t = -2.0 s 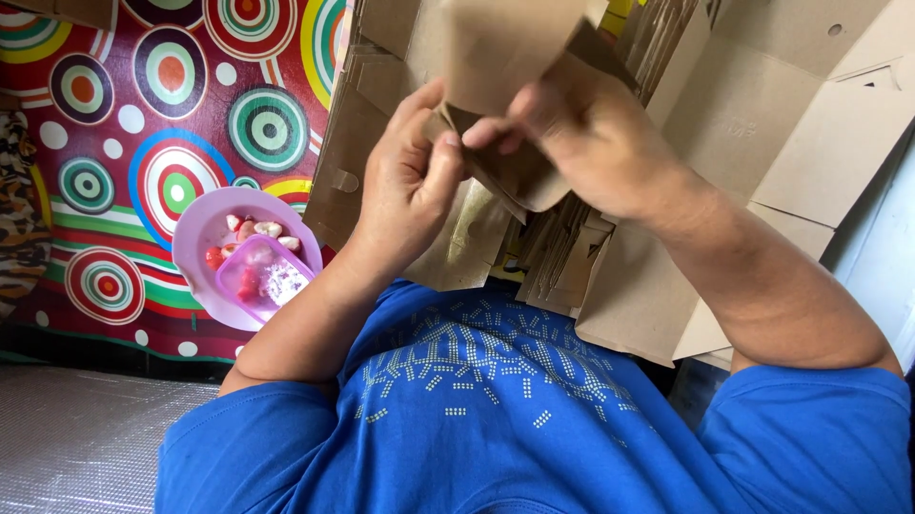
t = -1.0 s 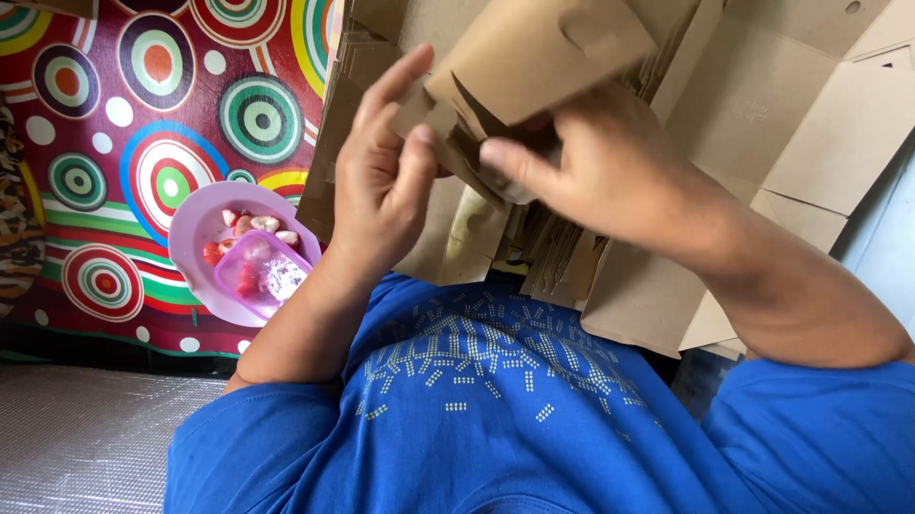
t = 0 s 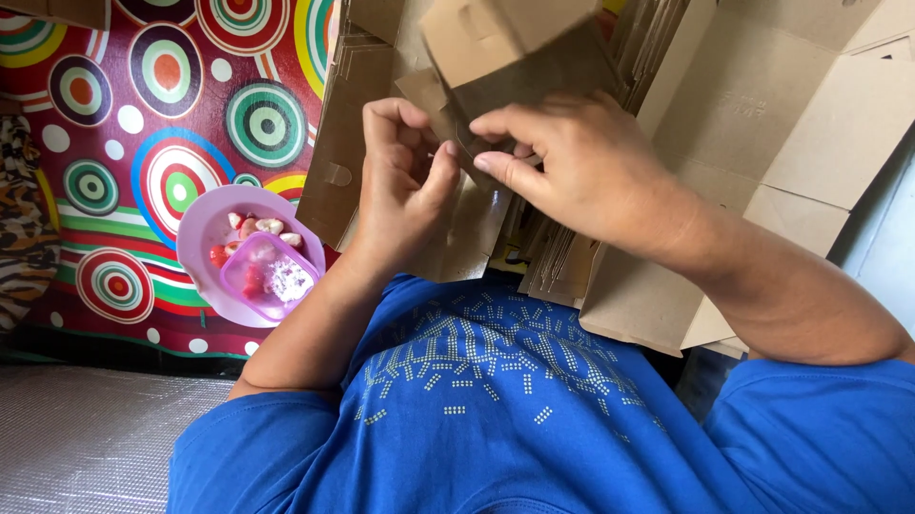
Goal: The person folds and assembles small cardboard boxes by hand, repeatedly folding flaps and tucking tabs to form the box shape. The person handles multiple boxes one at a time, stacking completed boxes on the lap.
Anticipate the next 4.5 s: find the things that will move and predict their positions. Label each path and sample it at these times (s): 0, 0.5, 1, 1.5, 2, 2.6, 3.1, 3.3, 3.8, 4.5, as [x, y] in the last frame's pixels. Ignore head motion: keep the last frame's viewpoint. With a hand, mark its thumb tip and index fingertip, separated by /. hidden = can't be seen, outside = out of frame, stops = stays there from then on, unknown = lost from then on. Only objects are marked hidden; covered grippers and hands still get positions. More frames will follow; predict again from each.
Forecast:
glossy-lined brown cardboard box: [508, 60] [560, 65] [521, 50] [423, 58] [587, 55] [591, 64] [568, 48] [559, 38] [553, 42] [537, 46]
left hand: [452, 145]/[424, 129] [467, 158]/[434, 135] [455, 157]/[421, 132] [276, 39]/[261, 3] [434, 136]/[401, 34] [476, 149]/[401, 20] [463, 138]/[445, 136] [444, 122]/[445, 130] [445, 128]/[445, 142] [434, 131]/[434, 141]
right hand: [479, 163]/[478, 131] [491, 136]/[524, 151] [503, 130]/[522, 140] [473, 143]/[513, 118] [479, 139]/[442, 76] [482, 138]/[475, 122] [471, 120]/[494, 129] [466, 99]/[487, 116] [475, 98]/[516, 115] [487, 72]/[514, 99]

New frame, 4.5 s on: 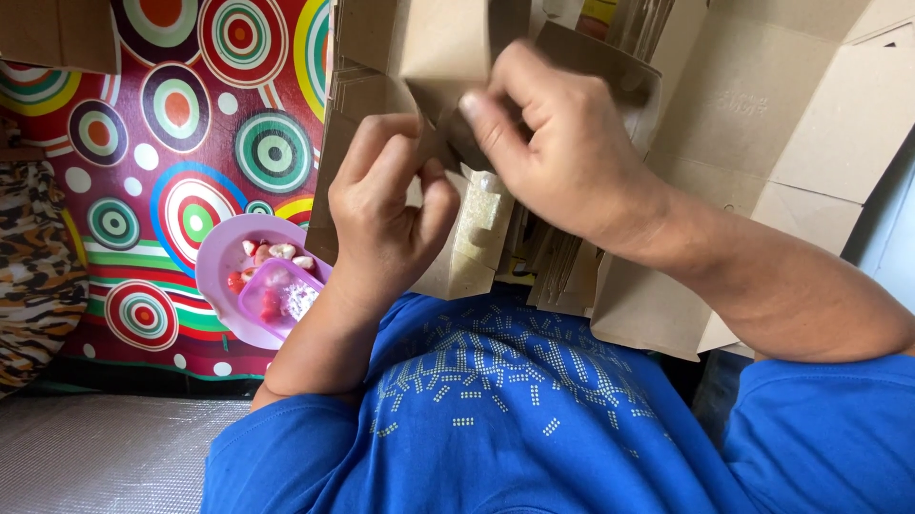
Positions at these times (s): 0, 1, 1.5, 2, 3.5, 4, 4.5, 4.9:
glossy-lined brown cardboard box: [515, 71] [497, 92] [498, 91] [500, 94] [525, 99] [525, 99] [451, 100] [483, 74]
left hand: [422, 159]/[422, 169] [437, 165]/[412, 168] [434, 158]/[424, 165] [428, 170]/[431, 167] [480, 194]/[484, 202] [474, 197]/[472, 207] [362, 138]/[344, 164] [450, 174]/[372, 76]
right hand: [469, 99]/[497, 123] [461, 140]/[456, 136] [457, 146]/[459, 135] [469, 140]/[477, 146] [500, 181]/[523, 189] [530, 165]/[536, 176] [554, 123]/[571, 126] [447, 150]/[475, 135]

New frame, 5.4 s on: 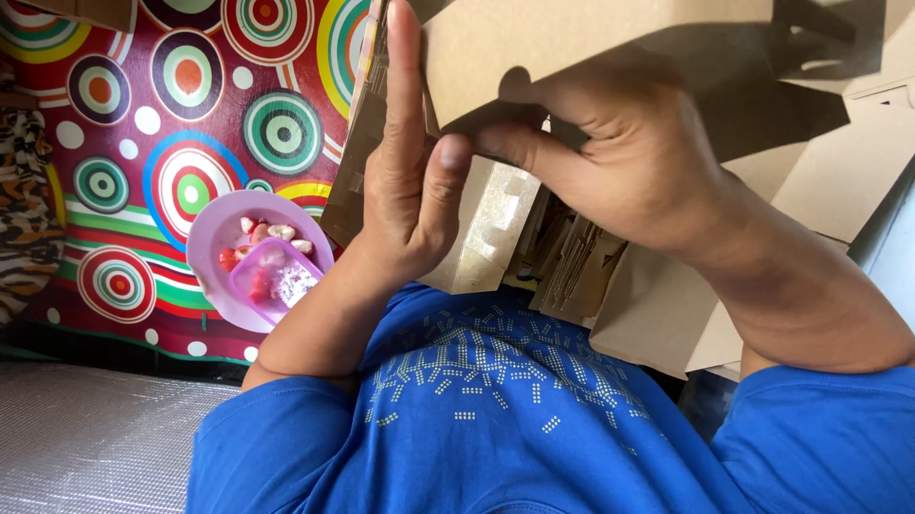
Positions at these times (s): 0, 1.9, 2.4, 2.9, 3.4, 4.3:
glossy-lined brown cardboard box: [615, 64] hidden [565, 25] [482, 85] [468, 107] [461, 66]
left hand: [454, 140]/[387, 27] [398, 310]/[399, 320] [447, 271]/[459, 170] [470, 276]/[482, 169] [254, 65]/[273, 16] outside

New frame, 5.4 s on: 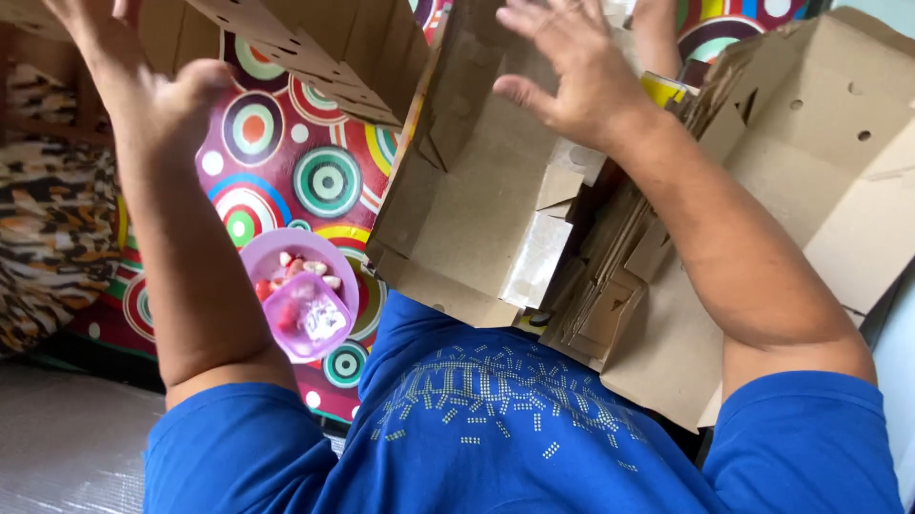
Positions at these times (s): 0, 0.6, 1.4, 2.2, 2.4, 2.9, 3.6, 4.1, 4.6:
brown cardboard box with vent holes: hidden [272, 39] [769, 413] [692, 360] [672, 322] [711, 321] [727, 330] [710, 317] [716, 320]
left hand: [222, 76]/outside [290, 71]/outside [586, 478]/[662, 381] [576, 298]/[611, 261] [572, 267]/[616, 223] [657, 223]/[632, 237] [689, 352]/[687, 331] [677, 317]/[649, 313] [652, 327]/[647, 326]
right hand: [496, 87]/[500, 13] [609, 165]/[664, 63] outside/[910, 341] unknown

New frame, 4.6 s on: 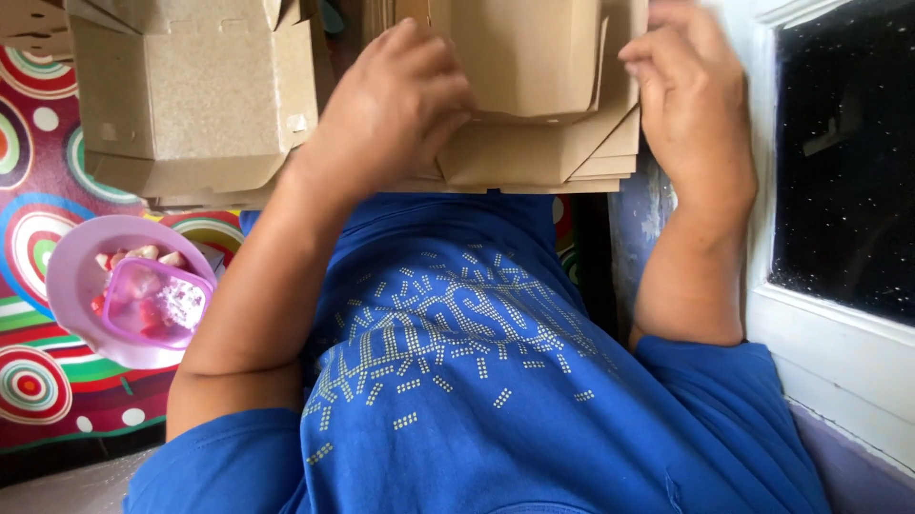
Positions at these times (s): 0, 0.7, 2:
brown cardboard box with vent holes: [526, 54] [539, 70] [556, 69]
left hand: [467, 100]/[462, 101] [595, 16]/[570, 36] [553, 16]/[529, 46]
right hand: [640, 61]/[620, 61] [592, 84]/[595, 85] [652, 92]/[653, 119]

